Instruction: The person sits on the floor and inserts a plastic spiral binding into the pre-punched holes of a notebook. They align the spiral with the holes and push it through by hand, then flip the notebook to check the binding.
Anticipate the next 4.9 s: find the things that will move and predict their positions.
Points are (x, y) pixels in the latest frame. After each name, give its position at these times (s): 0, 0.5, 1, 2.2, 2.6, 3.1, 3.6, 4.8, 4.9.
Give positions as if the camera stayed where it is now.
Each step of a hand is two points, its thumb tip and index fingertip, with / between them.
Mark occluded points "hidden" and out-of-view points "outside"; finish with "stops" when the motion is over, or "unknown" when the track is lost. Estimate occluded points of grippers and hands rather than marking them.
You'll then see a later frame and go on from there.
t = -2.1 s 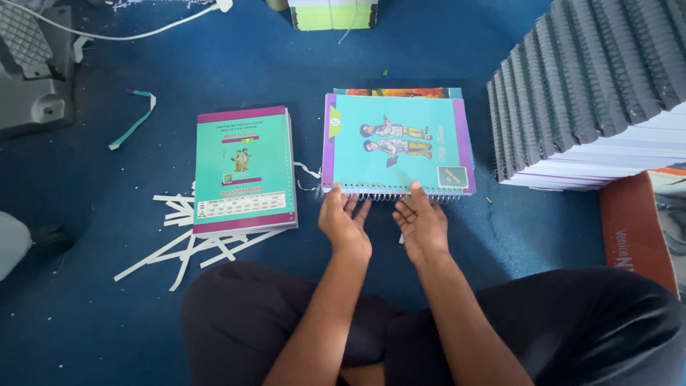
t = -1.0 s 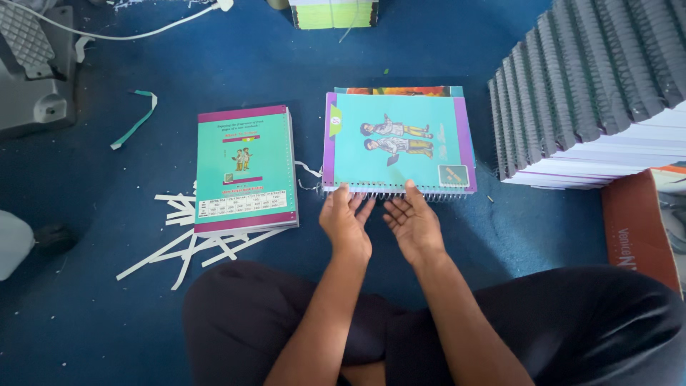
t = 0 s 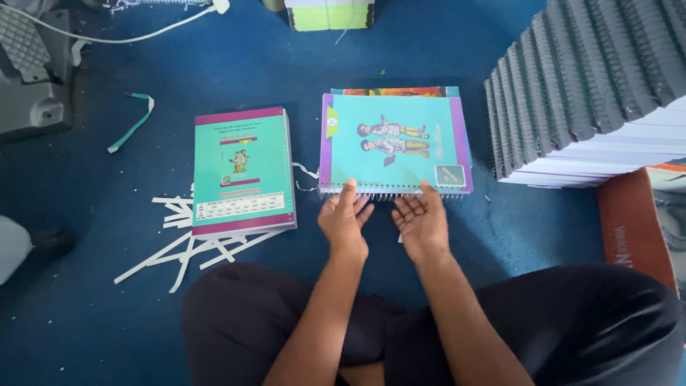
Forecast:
left hand: (351, 181)/(352, 188) (338, 186)/(344, 180) (337, 185)/(343, 182) (339, 180)/(346, 181) (339, 181)/(346, 185) (344, 181)/(348, 183) (343, 180)/(352, 185) (371, 188)/(364, 184) (379, 191)/(370, 182)
right hand: (425, 183)/(415, 192) (456, 188)/(438, 192) (469, 187)/(450, 190) (437, 179)/(428, 188) (421, 185)/(414, 188) (407, 190)/(411, 187) (400, 190)/(403, 188) (423, 180)/(412, 196) (428, 182)/(414, 193)

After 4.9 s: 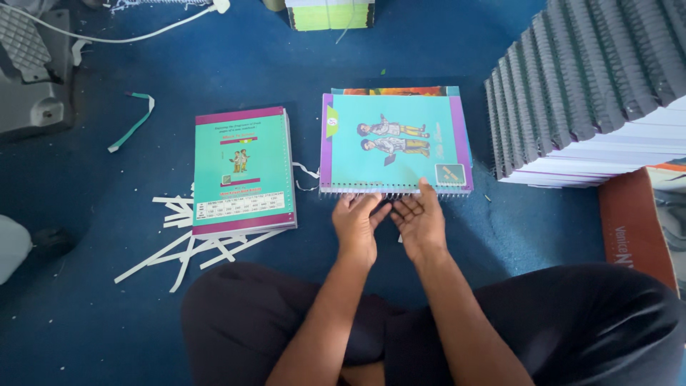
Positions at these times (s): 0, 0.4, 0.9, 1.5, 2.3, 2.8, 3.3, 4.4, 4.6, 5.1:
teal and purple notebook: (396, 143) (394, 144) (394, 143) (392, 143) (392, 142) (391, 142) (390, 143) (406, 174) (403, 194) (394, 193)
clear plastic spiral coil: (394, 192) (394, 193) (394, 192) (392, 192) (393, 192) (392, 191) (391, 191) (410, 161) (405, 158) (395, 160)
left hand: (375, 191)/(367, 182) (347, 187)/(349, 184) (340, 188)/(339, 183) (344, 181)/(345, 186) (362, 185)/(352, 179) (356, 180)/(354, 182) (327, 180)/(321, 176) (333, 177)/(314, 159) (316, 179)/(292, 154) (326, 176)/(315, 161)
right hand: (425, 182)/(411, 193) (439, 181)/(423, 191) (469, 181)/(448, 186) (472, 183)/(449, 185) (441, 176)/(428, 188) (440, 178)/(426, 194) (445, 182)/(427, 187) (492, 168)/(509, 146) (494, 176)/(503, 157) (471, 174)/(481, 156)

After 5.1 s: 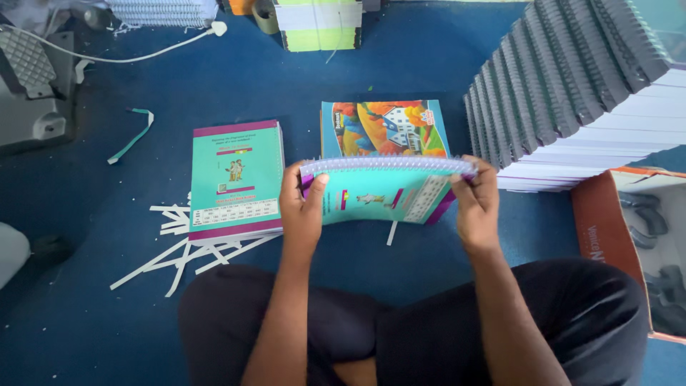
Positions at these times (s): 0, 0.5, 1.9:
left hand: (324, 176)/(313, 163) (327, 195)/(315, 177) (460, 174)/(469, 159)
right hand: (456, 175)/(464, 159) (432, 190)/(434, 177) (451, 192)/(462, 162)

